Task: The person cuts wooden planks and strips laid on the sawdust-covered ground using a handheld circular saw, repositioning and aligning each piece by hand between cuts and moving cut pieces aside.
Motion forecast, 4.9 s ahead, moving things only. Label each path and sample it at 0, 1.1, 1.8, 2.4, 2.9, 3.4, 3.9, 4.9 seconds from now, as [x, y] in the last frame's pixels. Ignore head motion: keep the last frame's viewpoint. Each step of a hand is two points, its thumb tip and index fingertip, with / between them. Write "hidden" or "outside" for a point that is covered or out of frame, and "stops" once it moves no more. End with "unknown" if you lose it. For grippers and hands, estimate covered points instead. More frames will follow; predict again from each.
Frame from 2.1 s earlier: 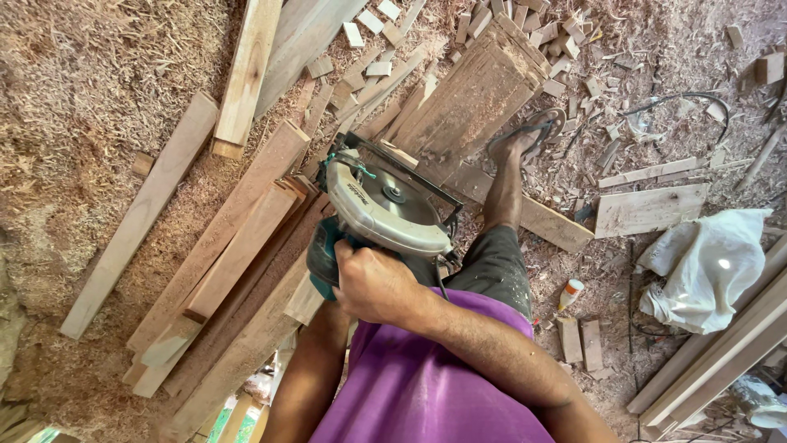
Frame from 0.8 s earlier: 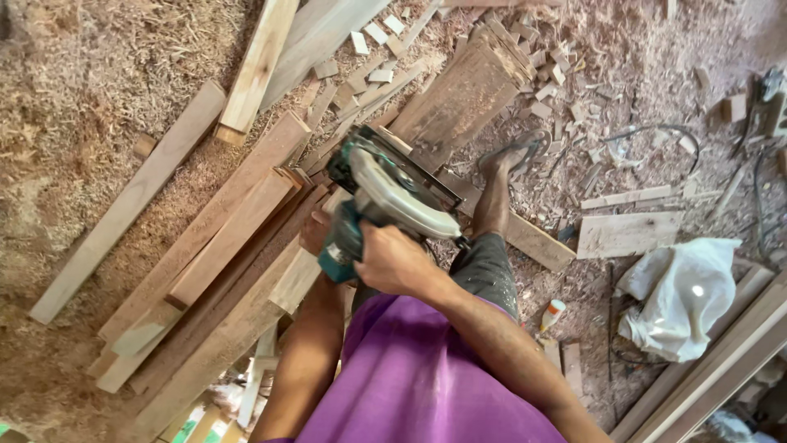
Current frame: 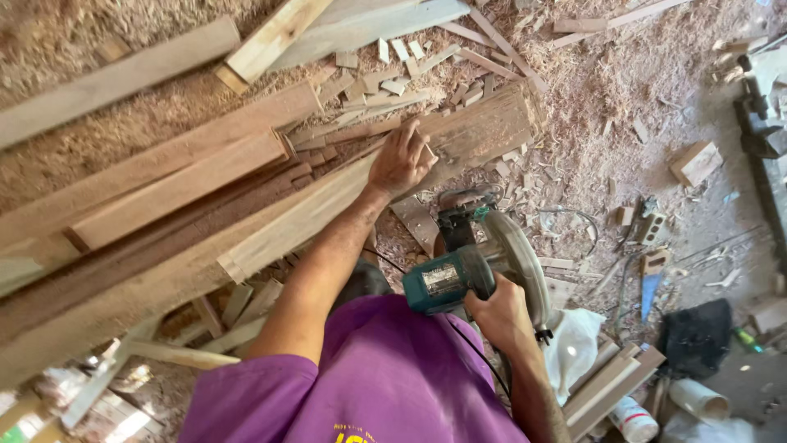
teal and silver circular saw: [482, 265] [375, 187] [371, 198] [372, 199] [362, 180] [366, 188] stops
pale cream wooden plank: [322, 212] [261, 244] stops
left hand: [439, 164]/[431, 129] [313, 230]/[305, 214] [344, 201]/[349, 195] [342, 199]/[349, 195] [338, 192]/[346, 190] [344, 195]/[351, 193] [355, 190]/[357, 191] [320, 221]/[328, 208]
right hand: [470, 292]/[476, 286] [362, 212]/[374, 194] [411, 251]/[407, 267] [410, 245]/[402, 261] [389, 218]/[413, 198] [421, 214]/[433, 209] [421, 238]/[409, 255] [354, 186]/[359, 185]

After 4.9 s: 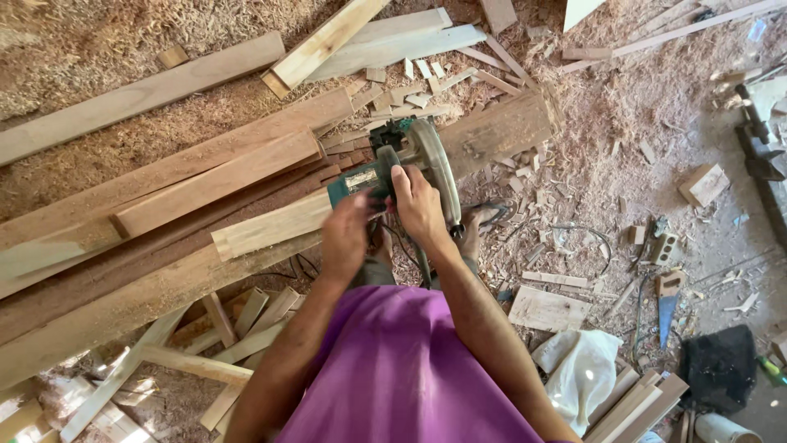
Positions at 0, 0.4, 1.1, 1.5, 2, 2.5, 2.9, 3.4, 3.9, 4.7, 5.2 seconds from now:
teal and silver circular saw: [403, 175] [427, 193] [442, 222] [429, 207] [434, 199] [430, 189] [428, 183] [423, 171] [410, 151] [534, 240] [476, 215]
pale cream wooden plank: [301, 215] [309, 213] [357, 195] [357, 193] [362, 187] [311, 219] [308, 218] [306, 222] [301, 224] [366, 190] [352, 205]
left hand: [360, 202]/[366, 193] [351, 223]/[339, 173] [345, 171]/[338, 164] [355, 181]/[352, 174] [374, 190]/[369, 184] [364, 181]/[356, 179] [373, 178]/[363, 173] [377, 183]/[363, 170] [378, 187]/[360, 166] [370, 203]/[359, 186] [382, 184]/[365, 164]
right hand: [395, 168]/[396, 172] [414, 208]/[428, 188] [416, 255]/[430, 233] [390, 245]/[406, 224] [391, 237]/[407, 212] [387, 225]/[401, 203] [381, 216]/[395, 200] [374, 204]/[389, 185] [357, 173]/[373, 160] [514, 251]/[522, 244] [469, 244]/[475, 238]

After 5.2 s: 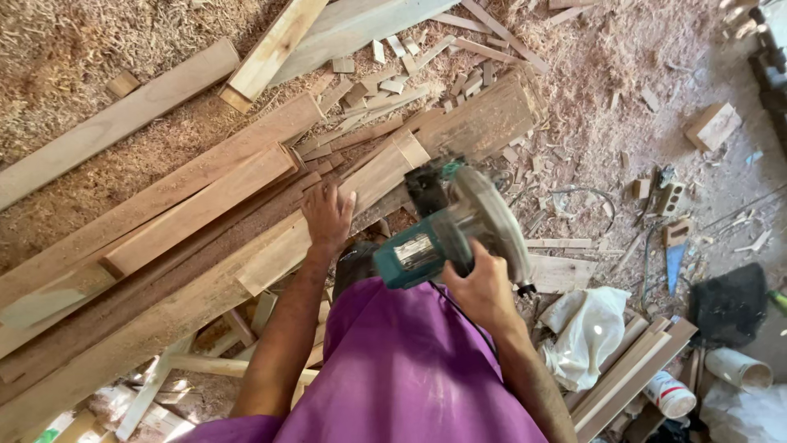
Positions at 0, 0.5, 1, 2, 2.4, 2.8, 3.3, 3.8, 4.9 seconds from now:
teal and silver circular saw: [453, 228] [498, 214] [470, 188] [475, 158] [420, 164] [311, 184] [311, 171] [300, 217] hidden
pale cream wooden plank: [334, 213] [349, 202] [325, 252] [276, 99] stops
greenish-gray wooden plank: hidden hidden hidden [265, 355] [265, 355] [265, 355] [265, 355] [265, 355] [281, 350]
left hand: [359, 193]/[339, 173] [372, 218]/[345, 168] [279, 226]/[307, 219] [320, 222]/[327, 216] [345, 341]/[355, 335] [379, 359]/[384, 354] [359, 390]/[363, 384] [356, 403]/[362, 396] [305, 347]/[312, 343]
right hand: [448, 261]/[455, 251] [477, 240]/[486, 233] [440, 214]/[445, 212] [443, 189]/[448, 190] [399, 213]/[396, 209] [304, 237]/[303, 235] [292, 235]/[282, 214] [264, 285]/[232, 279] [300, 362]/[299, 342]

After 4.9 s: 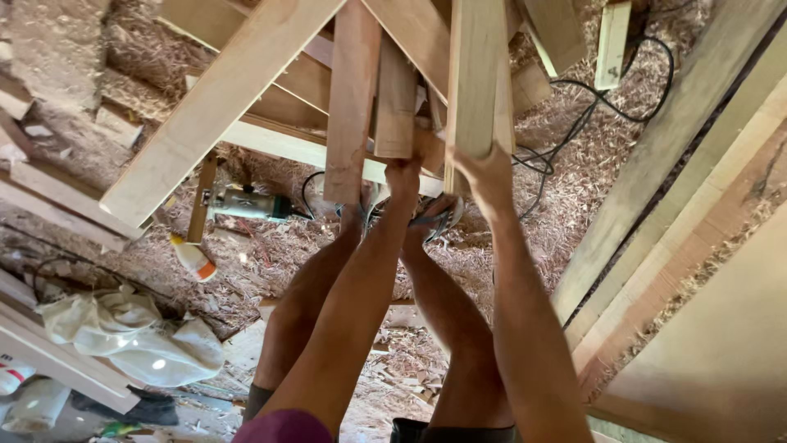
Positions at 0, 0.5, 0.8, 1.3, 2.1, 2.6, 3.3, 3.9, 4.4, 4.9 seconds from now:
pinkish grooved wooden plank: [396, 92] [404, 96] [400, 94] [351, 329] outside outside outside outside outside outside
greenish-gray wooden plank: [476, 68] [462, 68] [452, 92] [494, 136] outside outside outside outside stops
left hand: [427, 119]/[419, 128] [393, 188]/[404, 185] [375, 126]/[373, 125] [343, 315]/[371, 329] outside outside outside outside outside outside
right hand: [427, 130]/[450, 121] [414, 188]/[426, 167] [402, 212]/[419, 185] [479, 366]/[503, 324] outside outside outside outside outside outside

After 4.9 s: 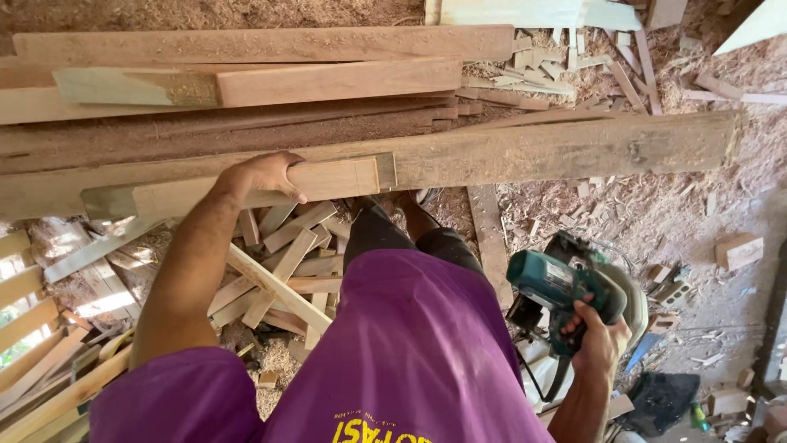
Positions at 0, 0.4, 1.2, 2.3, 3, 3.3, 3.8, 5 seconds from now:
teal and silver circular saw: [578, 293] [569, 302] [456, 216] [453, 209] [450, 200] [454, 199] [454, 196] [445, 132]
pinkish grooved wooden plank: [258, 188] [306, 184] [374, 166] [367, 160] [380, 159] [400, 160] [423, 158] [368, 196]
left hand: [304, 208]/[306, 166] [350, 203]/[349, 157] [367, 141]/[359, 151] [363, 149]/[358, 157] [374, 147]/[370, 158] [403, 161]/[388, 154] [432, 164]/[414, 149] [464, 174]/[439, 153]
right hand: [578, 302]/[585, 299] [566, 311]/[573, 305] [427, 247]/[449, 228] [416, 238]/[440, 211] [415, 229]/[435, 206] [415, 232]/[436, 208] [414, 225]/[436, 201] [413, 154]/[431, 142]

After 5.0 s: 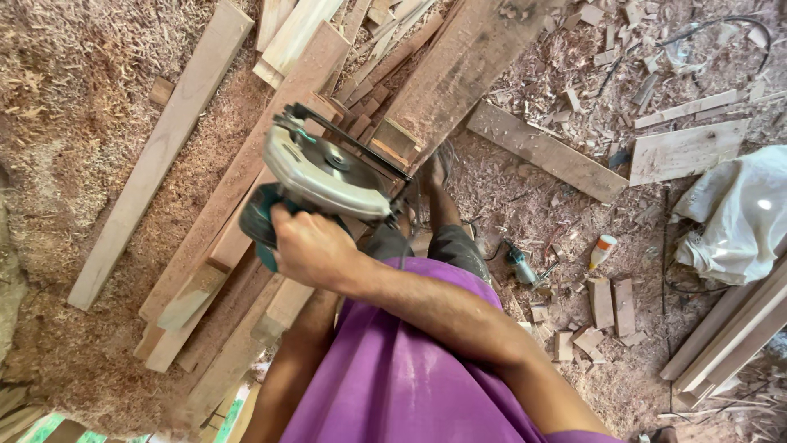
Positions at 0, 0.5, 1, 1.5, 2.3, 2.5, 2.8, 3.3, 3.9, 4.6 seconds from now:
teal and silver circular saw: [320, 185] [491, 257] [477, 255] [454, 260] [402, 235] [398, 231] [389, 223] [380, 217] [377, 214] [371, 210]
pinkish grooved wooden plank: [290, 302] [322, 245] [324, 241] [333, 220] [334, 232] [331, 231] [329, 226] [326, 224] [324, 224] [299, 290]
left hand: [359, 202]/[324, 209] [405, 171]/[363, 133] [369, 225]/[335, 184] [343, 192]/[332, 181] [357, 235]/[321, 211] [316, 221]/[316, 214] [312, 222]/[321, 220] stops
right hand: [284, 251]/[292, 225] [467, 290]/[482, 267] [473, 277]/[480, 261] [448, 290]/[455, 268] [381, 299]/[392, 265] [376, 293]/[386, 260] [364, 290]/[371, 253] [354, 284]/[359, 251] [347, 287]/[352, 244] [342, 285]/[345, 244]

